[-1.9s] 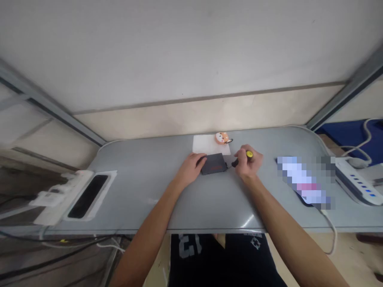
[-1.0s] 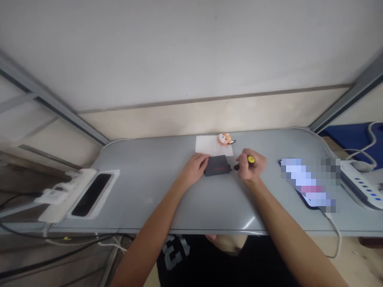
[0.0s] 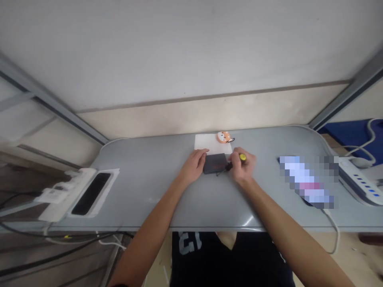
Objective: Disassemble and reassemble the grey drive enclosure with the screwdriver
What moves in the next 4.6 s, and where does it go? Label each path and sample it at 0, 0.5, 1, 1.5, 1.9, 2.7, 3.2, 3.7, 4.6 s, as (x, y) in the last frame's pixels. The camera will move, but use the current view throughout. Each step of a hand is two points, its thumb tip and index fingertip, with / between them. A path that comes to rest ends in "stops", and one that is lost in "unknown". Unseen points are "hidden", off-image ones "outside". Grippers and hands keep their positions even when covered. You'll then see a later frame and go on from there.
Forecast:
black and yellow screwdriver: (235, 163) (223, 168) (224, 168) (224, 167) (229, 164) (237, 150) (240, 149) (243, 147) (227, 153)
grey enclosure cover with red logo: (215, 163) (214, 162) (214, 162) (214, 162) (216, 162) (216, 163) (214, 163) (215, 162) (193, 173)
drive enclosure base with green circuit board: (215, 164) (214, 165) (214, 164) (215, 164) (216, 164) (216, 165) (214, 165) (215, 163) (193, 175)
left hand: (205, 155)/(210, 151) (204, 155)/(210, 153) (206, 158)/(212, 157) (205, 157)/(210, 157) (209, 160)/(213, 160) (211, 162)/(212, 164) (201, 146)/(201, 148) (212, 163)/(208, 156) (193, 161)/(197, 160)
right hand: (233, 154)/(231, 164) (220, 161)/(219, 169) (221, 160)/(220, 169) (220, 159)/(220, 167) (228, 154)/(224, 164) (245, 138)/(236, 147) (250, 139)/(240, 146) (254, 137)/(244, 145) (232, 140)/(227, 149)

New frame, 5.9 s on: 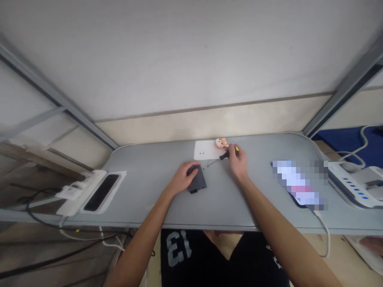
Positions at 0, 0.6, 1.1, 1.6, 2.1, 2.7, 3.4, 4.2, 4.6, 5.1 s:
black and yellow screwdriver: (226, 155) (229, 151) (230, 151) (234, 149) (244, 154) (240, 156) (228, 160) (226, 160) stops
grey enclosure cover with red logo: (196, 179) (203, 179) (207, 178) (207, 178) (208, 178) (215, 172) (223, 168) (227, 168) stops
drive enclosure base with green circuit board: (196, 180) (203, 180) (207, 180) (207, 180) (208, 180) (213, 174) (204, 172) (211, 173) stops
left hand: (196, 170)/(200, 165) (199, 169)/(201, 166) (206, 160)/(207, 162) (202, 155)/(202, 156) (204, 187)/(211, 168) (213, 183)/(213, 162) (206, 180)/(210, 163) (213, 180)/(215, 167) (212, 180)/(215, 166) (212, 180)/(214, 170)
right hand: (230, 144)/(226, 152) (236, 141)/(230, 149) (237, 140)/(230, 148) (244, 138)/(235, 146) (247, 140)/(245, 151) (246, 145)/(239, 154) (229, 152)/(228, 159) (227, 152)/(227, 160) (224, 152)/(224, 160) (223, 151)/(223, 157)

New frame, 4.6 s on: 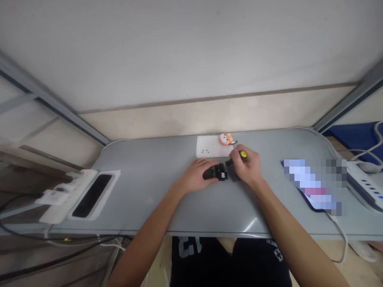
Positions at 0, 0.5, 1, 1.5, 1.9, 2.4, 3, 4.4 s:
black and yellow screwdriver: (234, 160) (234, 160) (220, 146) (228, 149) (231, 147) (231, 148) stops
right hand: (233, 151)/(233, 160) (232, 151)/(232, 156) (225, 137)/(218, 137) (236, 136)/(231, 144) (240, 133)/(233, 141) (245, 131)/(234, 140) (244, 133)/(236, 143) (240, 131)/(233, 140)

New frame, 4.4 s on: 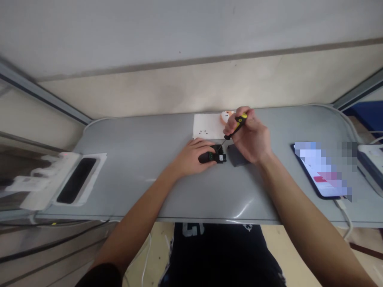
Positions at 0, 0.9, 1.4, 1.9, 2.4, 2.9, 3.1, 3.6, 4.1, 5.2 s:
black and yellow screwdriver: (233, 130) (232, 128) (232, 129) (233, 130) (230, 129) (231, 132) (231, 132) (237, 128) (256, 121) (208, 127)
left hand: (216, 162)/(215, 156) (216, 162)/(216, 156) (216, 162)/(215, 155) (217, 163)/(216, 155) (216, 163)/(215, 155) (215, 163)/(217, 150) (215, 163)/(217, 148) (213, 154)/(213, 155) (220, 129)/(220, 132) (197, 145)/(199, 149)
right hand: (251, 104)/(239, 117) (248, 106)/(241, 118) (248, 107)/(240, 120) (250, 108)/(237, 120) (245, 112)/(233, 120) (248, 108)/(236, 121) (246, 109)/(234, 124) (265, 97)/(249, 115) (285, 96)/(274, 110) (219, 101)/(210, 120)

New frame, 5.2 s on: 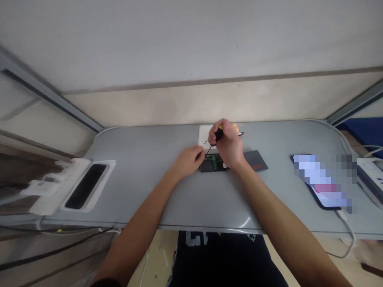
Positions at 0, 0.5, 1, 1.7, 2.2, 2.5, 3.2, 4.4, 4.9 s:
right hand: (227, 116)/(218, 132) (222, 120)/(215, 129) (226, 117)/(223, 128) (233, 114)/(221, 128) (231, 114)/(223, 125) (233, 113)/(227, 126) (226, 118)/(225, 126) (232, 111)/(221, 128) (235, 112)/(227, 126)

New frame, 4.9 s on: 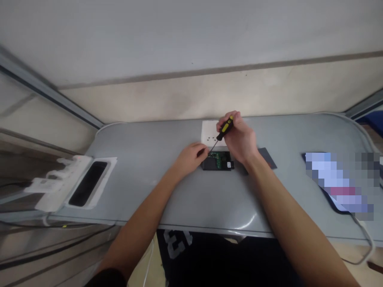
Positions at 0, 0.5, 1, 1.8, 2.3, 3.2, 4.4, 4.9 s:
black and yellow screwdriver: (224, 129) (224, 132) (224, 133) (225, 129) (224, 133) (220, 136) (219, 133) (222, 133)
right hand: (242, 106)/(232, 122) (238, 110)/(231, 123) (234, 113)/(229, 125) (239, 108)/(227, 121) (238, 108)/(229, 123) (228, 112)/(226, 124) (229, 113)/(223, 124) (232, 112)/(228, 124)

